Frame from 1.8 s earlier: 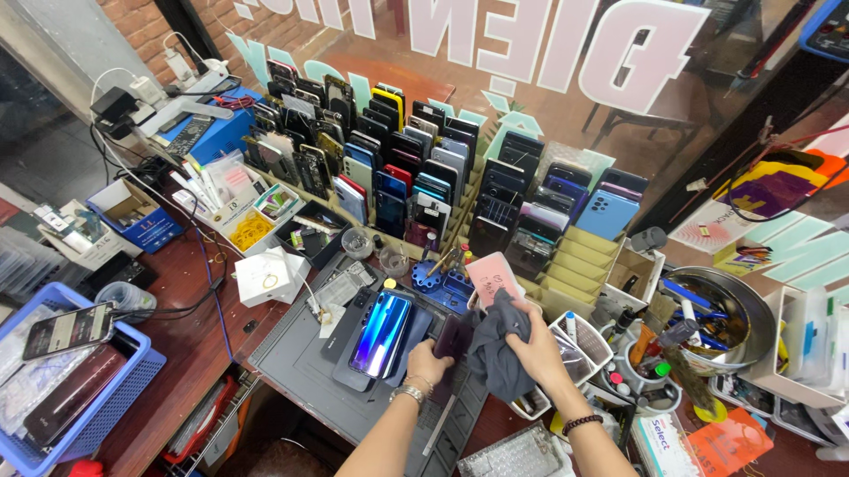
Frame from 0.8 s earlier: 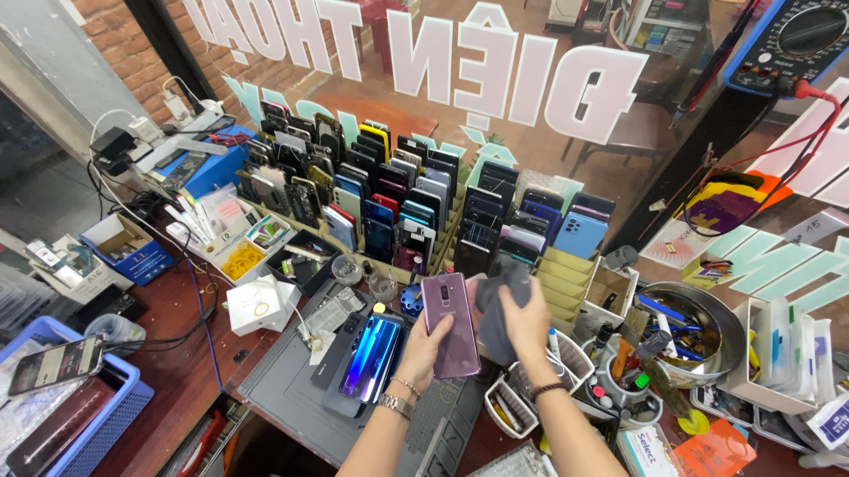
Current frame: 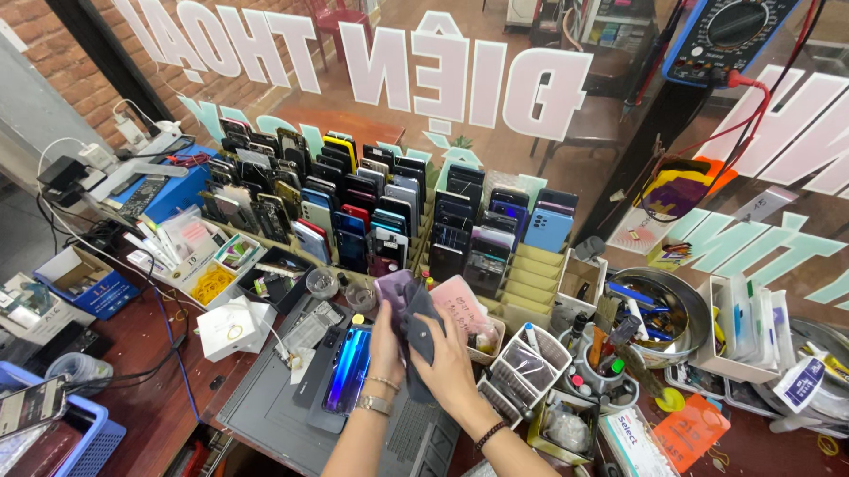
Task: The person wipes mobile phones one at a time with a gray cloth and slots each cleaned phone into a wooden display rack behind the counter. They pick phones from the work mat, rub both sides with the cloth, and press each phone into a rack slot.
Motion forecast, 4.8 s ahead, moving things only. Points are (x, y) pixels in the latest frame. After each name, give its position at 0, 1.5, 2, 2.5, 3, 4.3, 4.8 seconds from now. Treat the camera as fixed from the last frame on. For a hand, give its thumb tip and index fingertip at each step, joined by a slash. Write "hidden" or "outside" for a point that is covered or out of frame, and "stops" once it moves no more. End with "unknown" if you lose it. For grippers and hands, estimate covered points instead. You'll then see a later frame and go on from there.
gray cloth: (422, 338) hidden (450, 407) (450, 407) (426, 410) (431, 332) (458, 296)
purple phone: (397, 302) (543, 253) (541, 248) (541, 238) stops
shiny blue gradient phone: (348, 370) (348, 370) (348, 370) (348, 370) (351, 363) (411, 314) (432, 324)
left hand: (383, 298)/(406, 292) (533, 265)/(523, 240) (539, 263)/(515, 239) (464, 287)/(471, 282) (375, 359)/(331, 335) (403, 305)/(438, 307) (442, 318)/(443, 304)
right hand: (411, 352)/(420, 319) (552, 248)/(552, 236) (558, 245)/(568, 240) (476, 288)/(477, 285) (421, 436)/(416, 377) (420, 347)/(431, 312) (447, 282)/(472, 269)

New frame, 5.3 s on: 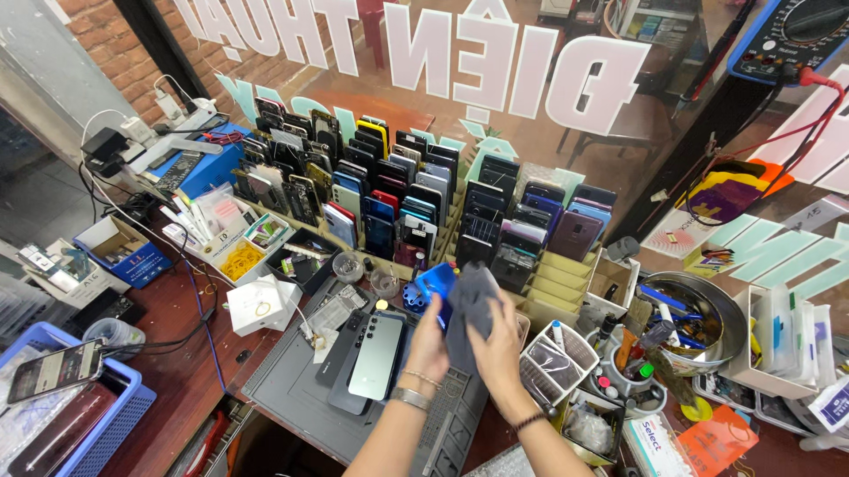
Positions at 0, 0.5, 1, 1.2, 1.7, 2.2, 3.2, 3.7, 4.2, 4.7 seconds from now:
gray cloth: (470, 311) (446, 335) (464, 399) (464, 399) (464, 399) (464, 399) (437, 388) (450, 375) (442, 386) (444, 377)
shiny blue gradient phone: (440, 294) (408, 292) (488, 316) (559, 269) (571, 270) (572, 263) stops
gray-green phone: (375, 355) (375, 355) (375, 355) (375, 355) (375, 355) (375, 355) (374, 350) (369, 349) (367, 356) (358, 356)
left hand: (436, 289)/(463, 284) (392, 275)/(414, 270) (495, 306)/(499, 282) (541, 277)/(540, 254) (550, 279)/(549, 250) (547, 289)/(549, 264) (396, 361)/(359, 329) (391, 355)/(352, 326) (413, 372)/(399, 332) (411, 343)/(398, 332)
right hand: (469, 321)/(487, 298) (444, 347)/(456, 318) (516, 301)/(515, 282) (580, 268)/(580, 257) (585, 271)/(586, 260) (591, 263)/(601, 246) (440, 400)/(443, 366) (446, 377)/(461, 332) (445, 395)/(463, 342) (447, 385)/(470, 332)

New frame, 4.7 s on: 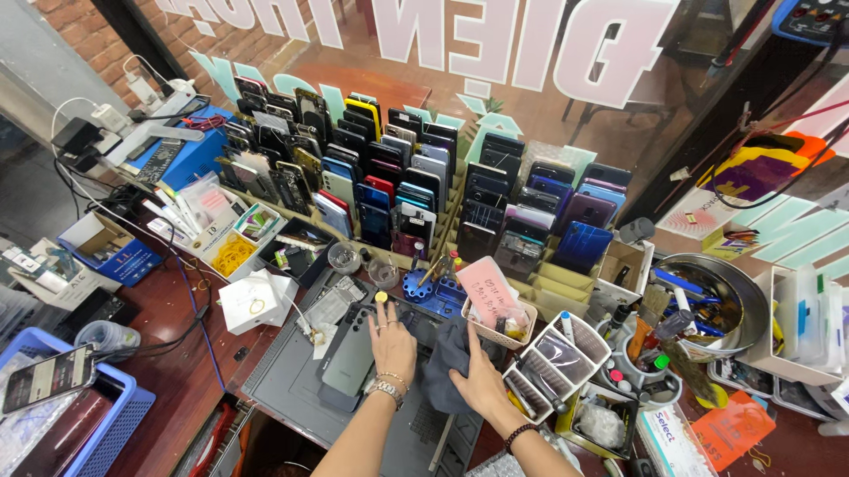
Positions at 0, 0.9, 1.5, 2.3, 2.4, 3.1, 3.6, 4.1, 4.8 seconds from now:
gray cloth: (448, 364) (444, 304) (532, 275) (497, 271) (512, 267) (525, 289) (511, 259) (466, 290) (456, 384)
navy blue phone: (406, 331) (427, 278) (447, 292) (452, 307) (448, 304) (471, 306) (486, 329) (451, 299) (467, 318)
left hand: (413, 332)/(399, 321) (428, 282)/(442, 273) (421, 269)/(437, 260) (435, 271)/(469, 280) (429, 276)/(465, 282) (463, 281)/(464, 268) (477, 300)/(482, 287) (452, 283)/(444, 269) (469, 285)/(469, 267)
right hand: (451, 374)/(474, 318) (451, 326)/(451, 281) (547, 258)/(553, 246) (507, 259)/(507, 249) (522, 252)/(524, 242) (539, 273)/(541, 262) (511, 252)/(520, 230) (472, 289)/(485, 269) (489, 274)/(490, 256)

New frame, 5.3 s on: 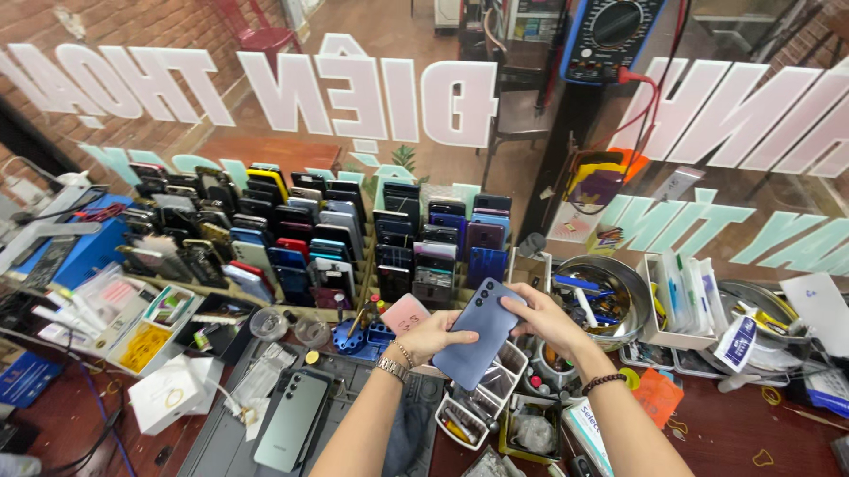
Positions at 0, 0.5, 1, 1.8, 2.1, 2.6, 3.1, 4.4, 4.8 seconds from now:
gray cloth: (411, 427) (411, 427) (411, 427) (411, 427) (411, 427) (411, 427) (411, 427) (410, 421) (419, 408)
shiny blue gradient phone: (486, 266) (490, 273) (489, 282) (491, 283) (491, 281) (482, 265) stops
navy blue phone: (479, 333) (552, 267) (509, 244) (486, 263) (489, 258) (483, 240) stops
gray-green phone: (291, 421) (291, 421) (291, 421) (291, 421) (291, 421) (291, 421) (291, 421) (335, 398) (362, 403)
left hand: (477, 339)/(486, 326) (485, 277)/(481, 256) (474, 286)/(481, 278) (474, 281)/(474, 274) (476, 274)/(476, 267) (438, 291)/(434, 279) (359, 341)/(352, 333) (349, 424)/(310, 386) (383, 423)/(341, 389)
right hand: (503, 302)/(496, 299) (580, 261)/(581, 258) (524, 243)/(526, 233) (487, 269)/(491, 260) (492, 265)/(507, 256) (514, 247)/(512, 243) (378, 365)/(381, 351) (393, 429)/(385, 398) (404, 403)/(399, 376)

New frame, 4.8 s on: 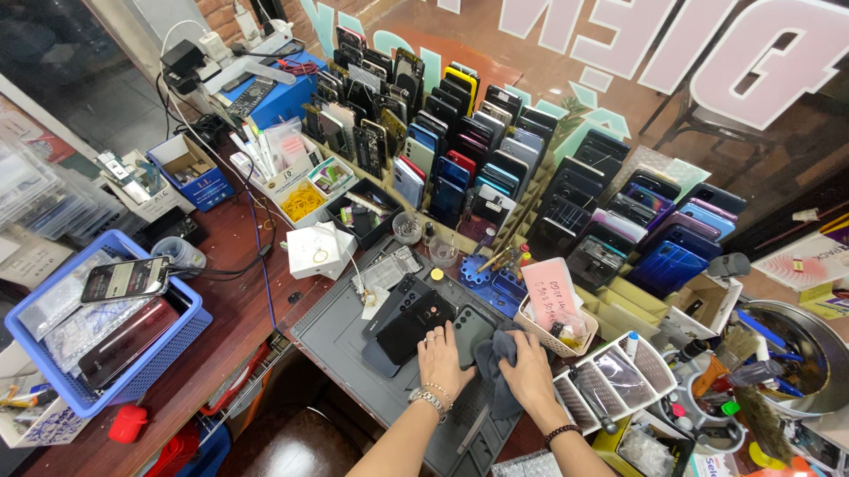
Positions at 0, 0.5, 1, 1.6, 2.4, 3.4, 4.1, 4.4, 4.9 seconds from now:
gray cloth: (499, 368) (503, 358) (501, 357) (506, 355) (537, 318) (582, 352) (601, 286) (602, 267) (568, 295)
glossy black phone: (414, 327) (422, 319) (466, 336) (465, 351) stops
matte dark gray phone: (397, 313) (397, 313) (397, 313) (420, 324) (492, 323) (629, 330) (668, 333) (679, 337) (649, 323)
left hand: (474, 368)/(446, 320) (429, 342)/(410, 297) (473, 357)/(443, 316) (422, 335)/(389, 296) (453, 289)/(461, 282) (539, 269)/(551, 271) (553, 270)/(576, 266) (563, 274)/(594, 278) (545, 262)/(580, 266)
right hand: (501, 361)/(506, 335) (506, 352)/(513, 324) (506, 349)/(514, 323) (515, 348)/(527, 321) (556, 307)/(559, 292) (600, 331)/(631, 319) (618, 281)/(644, 255) (620, 261)/(643, 244) (572, 297)/(594, 270)

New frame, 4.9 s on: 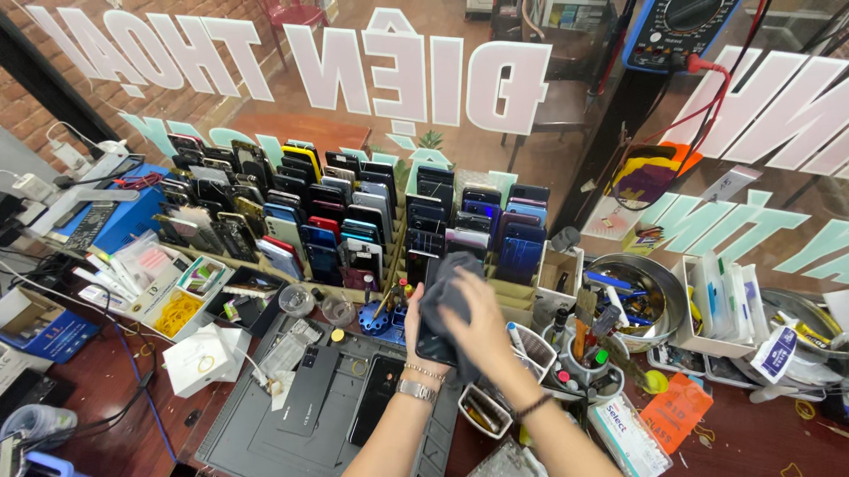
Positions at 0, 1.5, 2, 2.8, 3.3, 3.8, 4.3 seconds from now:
gray cloth: (451, 307) (466, 342) (442, 337) (438, 413) stops
matte dark gray phone: (435, 318) (434, 275) (447, 287) (425, 307) (524, 259) (519, 286) (512, 286)
left hand: (418, 286)/(447, 279) (431, 262)/(424, 254) (409, 276)/(464, 273) (428, 290)/(431, 292) (504, 252)/(503, 232) (494, 276)/(500, 259) (494, 285)/(488, 262)
right hand: (441, 309)/(452, 279) (459, 313)/(475, 295) (432, 317)/(446, 278) (442, 343)/(432, 333) (539, 255)/(544, 247) (527, 281)/(532, 274) (522, 283)/(535, 270)

